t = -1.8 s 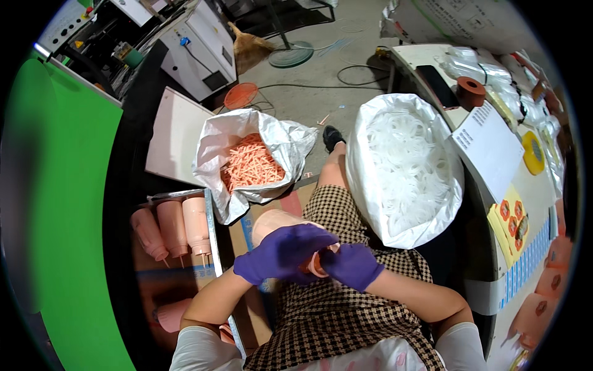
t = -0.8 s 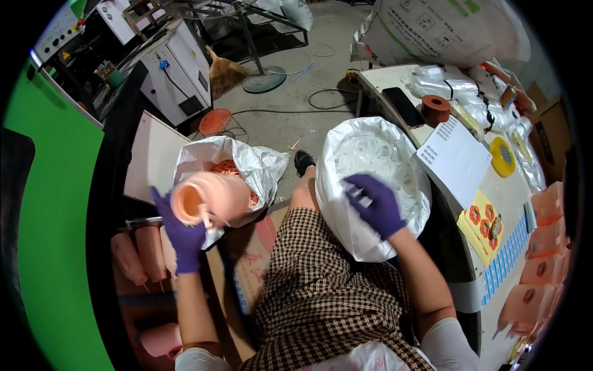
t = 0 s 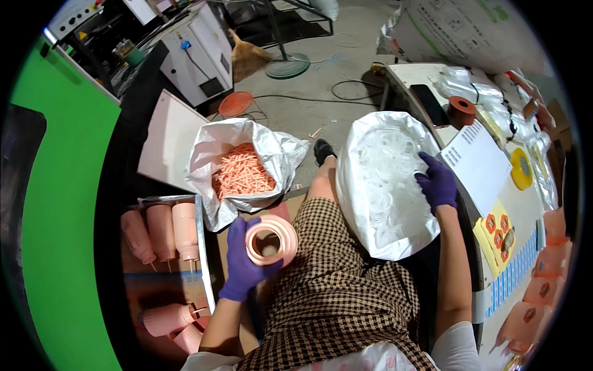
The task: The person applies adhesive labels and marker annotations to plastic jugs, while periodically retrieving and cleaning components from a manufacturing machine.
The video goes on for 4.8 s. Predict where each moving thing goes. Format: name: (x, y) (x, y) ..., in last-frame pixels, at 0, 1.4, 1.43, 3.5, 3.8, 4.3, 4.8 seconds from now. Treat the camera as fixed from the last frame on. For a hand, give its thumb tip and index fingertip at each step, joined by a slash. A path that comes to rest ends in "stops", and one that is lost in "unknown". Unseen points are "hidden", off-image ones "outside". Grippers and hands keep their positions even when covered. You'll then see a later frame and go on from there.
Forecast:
pink plastic jug: (271, 239) (281, 236) (281, 235) (382, 235) (333, 251) (370, 247) (391, 245)
small blue and white label: hidden hidden hidden (413, 194) (426, 263) hidden hidden
left hand: (281, 258)/(249, 221) (322, 261)/(313, 227) (322, 262)/(313, 227) (350, 277)/(368, 280) (340, 228)/(334, 220) (375, 187)/(391, 180) (484, 256)/(501, 241)
right hand: (415, 177)/(415, 158) (306, 264)/(299, 254) (304, 263)/(298, 253) (420, 190)/(429, 167) (426, 265)/(428, 247) (506, 238)/(519, 232) (504, 244)/(511, 235)

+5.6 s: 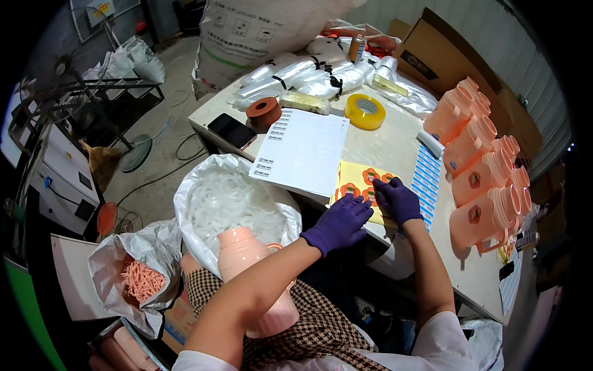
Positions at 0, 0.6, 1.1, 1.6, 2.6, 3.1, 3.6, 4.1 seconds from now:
small craft knife: (378, 185) hidden hidden hidden hidden (295, 263) (273, 285) (280, 281)
orange flower sticker: (371, 176) (294, 258) (263, 282) (267, 285) (273, 283) hidden hidden hidden
left hand: (364, 232)/(370, 210) (253, 234)/(253, 216) (233, 255)/(224, 231) (271, 282)/(253, 240) (263, 194)/(263, 172) (256, 225)/(251, 235) (252, 223)/(248, 233) (244, 289)/(233, 224)
right hand: (379, 192)/(379, 185) (319, 280)/(314, 264) (286, 302)/(278, 290) (305, 301)/(294, 289) (332, 112)/(331, 127) (321, 273)/(307, 258) (281, 292)/(265, 281) (300, 285)/(274, 272)

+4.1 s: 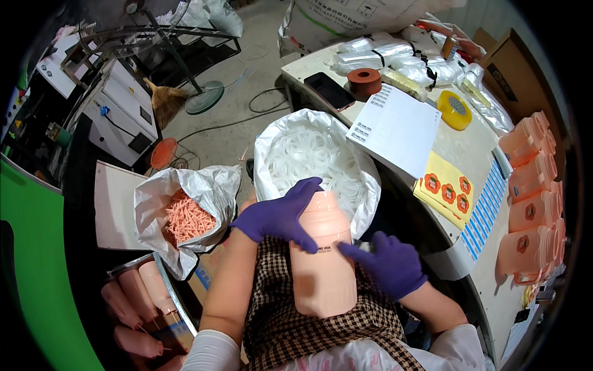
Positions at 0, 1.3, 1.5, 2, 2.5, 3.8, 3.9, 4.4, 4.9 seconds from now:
pink plastic jug: (323, 254) (512, 105) stops
pink plastic jug: (158, 287) (158, 287) (158, 287) (158, 287) (158, 287) (153, 291) (150, 299) (157, 310) (146, 307)
small craft knife: (365, 247) hidden hidden hidden hidden (457, 158) stops
left hand: (313, 249)/(317, 181) (233, 255)/(235, 251) (203, 333)/(202, 332) (217, 338)/(212, 337) (226, 328)/(222, 327) (162, 316)/(167, 315) (154, 322)/(157, 324) (162, 331)/(154, 329) (160, 320)/(145, 310)
right hand: (371, 258)/(352, 238) (491, 150)/(492, 135) (424, 201)/(423, 185) (396, 200)/(388, 193) (378, 198)/(371, 195) (322, 263)/(314, 244) (325, 264)/(318, 242) (325, 249)/(320, 238) (328, 271)/(317, 250)

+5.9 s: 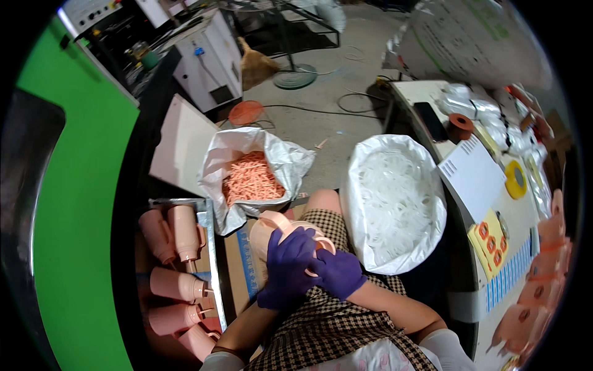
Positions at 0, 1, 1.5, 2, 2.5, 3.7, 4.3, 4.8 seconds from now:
pink plastic jug: (283, 243) (280, 246) (286, 244) (279, 238) (295, 233) (370, 242) (374, 247) (361, 239)
small blue and white label: hidden hidden hidden hidden hidden hidden (394, 215) (432, 237)
translucent plastic ring: hidden hidden (334, 250) (305, 240) hidden hidden hidden hidden
left hand: (325, 260)/(310, 234) (296, 260)/(272, 231) (305, 254)/(287, 226) (321, 260)/(308, 228) (327, 258)/(315, 229) (350, 284)/(368, 300) (352, 288)/(369, 305) (348, 251)/(354, 212)
right hand: (314, 272)/(310, 263) (402, 183)/(401, 176) (335, 266)/(339, 259) (307, 259)/(300, 253) (298, 254)/(297, 248) (484, 297)/(488, 297) (396, 210)/(402, 208) (427, 232)/(426, 219)

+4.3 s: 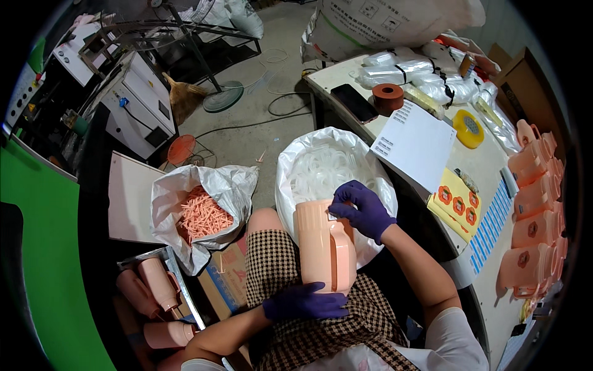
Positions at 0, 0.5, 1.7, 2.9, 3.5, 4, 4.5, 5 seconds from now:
pink plastic jug: (325, 250) (294, 256) (336, 223) (336, 223) (341, 230) (343, 243) (344, 257) (344, 271)
small craft knife: (468, 181) (468, 181) (488, 206) hidden hidden hidden hidden (392, 262)
orange flower sticker: (473, 199) (473, 199) (473, 199) (347, 229) (356, 235) (357, 243) (379, 259) hidden
small blue and white label: (332, 215) (373, 230) hidden hidden hidden hidden hidden hidden
left hand: (321, 294)/(344, 305) (268, 281)/(259, 244) (456, 239)/(465, 215) (338, 313)/(352, 302) (353, 245)/(360, 225) (327, 189)/(324, 188) (336, 205)/(319, 210) (339, 215)/(343, 204)
right hand: (331, 210)/(339, 205) (372, 222)/(370, 206) (484, 209)/(486, 199) (359, 255)/(359, 237) (370, 254)/(369, 240) (411, 142)/(410, 137) (397, 122)/(400, 123) (383, 268)/(381, 253)

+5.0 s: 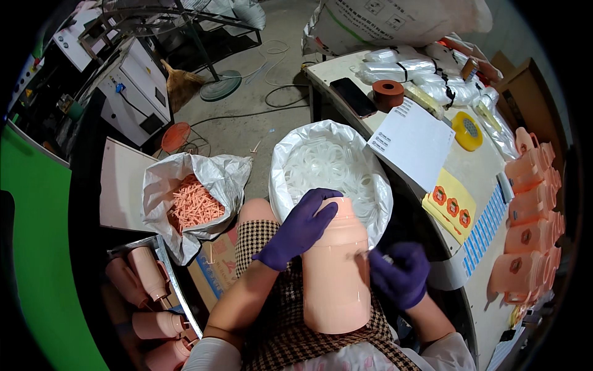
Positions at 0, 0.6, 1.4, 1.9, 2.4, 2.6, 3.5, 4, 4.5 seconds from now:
pink plastic jug: (335, 266) (342, 268) (392, 271) (359, 233) hidden hidden hidden (499, 108) (499, 108)
pink plastic jug: (148, 272) (148, 272) (148, 272) (148, 272) (148, 272) (163, 261) (200, 294) (208, 263) (159, 231)
small craft knife: (386, 260) (372, 263) (478, 207) stops
small clear text label: (359, 254) (339, 257) (332, 251) (381, 197) hidden hidden hidden hidden hidden
left hand: (333, 208)/(338, 197) (342, 238)/(340, 195) (340, 195)/(343, 189) (321, 168)/(320, 159) (191, 279)/(186, 274) (175, 290)/(177, 290) (245, 299)/(217, 275) (247, 274)/(230, 250) (172, 251)/(156, 245)
right hand: (376, 264)/(375, 250) (362, 273)/(354, 260) (373, 332)/(383, 259) (381, 276)/(395, 251) (453, 184)/(448, 170) (421, 221)/(416, 206) (263, 306)/(245, 296) (250, 289)/(233, 268) (360, 206)/(359, 199)

